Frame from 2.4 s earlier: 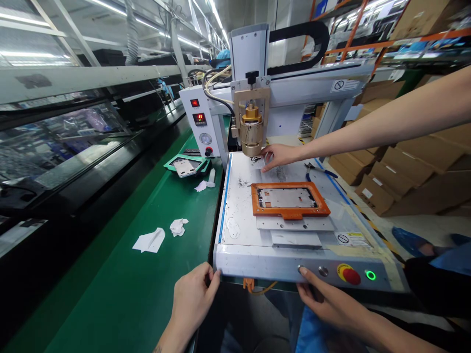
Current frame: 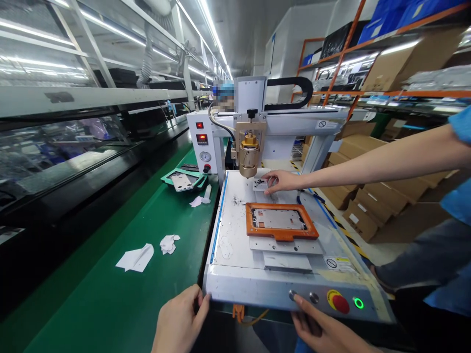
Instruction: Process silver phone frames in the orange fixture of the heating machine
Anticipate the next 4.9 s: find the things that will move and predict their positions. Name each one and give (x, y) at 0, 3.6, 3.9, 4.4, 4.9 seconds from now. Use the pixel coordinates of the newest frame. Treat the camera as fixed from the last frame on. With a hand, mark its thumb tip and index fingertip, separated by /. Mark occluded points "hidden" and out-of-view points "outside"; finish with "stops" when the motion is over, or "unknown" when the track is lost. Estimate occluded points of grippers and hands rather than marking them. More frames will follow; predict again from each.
right hand: (310, 330)/(301, 310) (290, 290)/(301, 301) (306, 291)/(300, 304) (313, 297)/(302, 304) (310, 310)/(301, 306)

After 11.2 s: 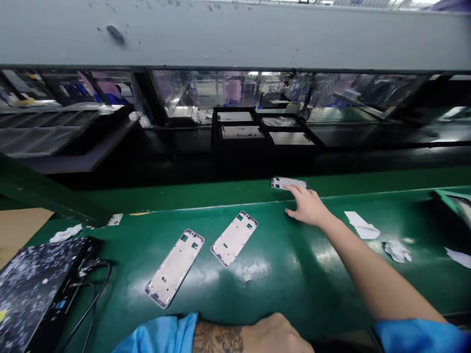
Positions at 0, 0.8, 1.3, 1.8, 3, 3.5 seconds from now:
silver phone frame: (289, 184) (316, 200) (388, 266) (366, 266) (325, 237) (278, 183)
right hand: (289, 205)/(287, 183) (321, 203)/(333, 180) (384, 253)/(427, 266) (382, 275)/(398, 237) (336, 257)/(332, 228) (282, 197)/(280, 181)

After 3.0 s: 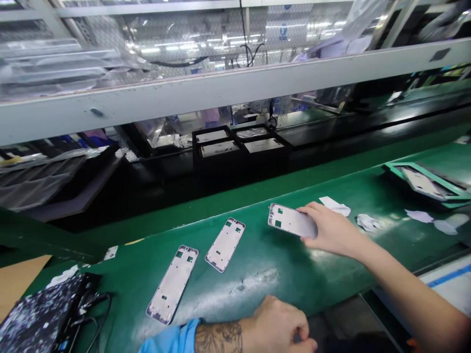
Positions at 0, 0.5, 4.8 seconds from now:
silver phone frame: (293, 222) (256, 186) outside
left hand: outside/(300, 341) outside/(307, 343) outside/(442, 341)
right hand: (304, 236)/(297, 213) (259, 197)/(256, 184) unknown

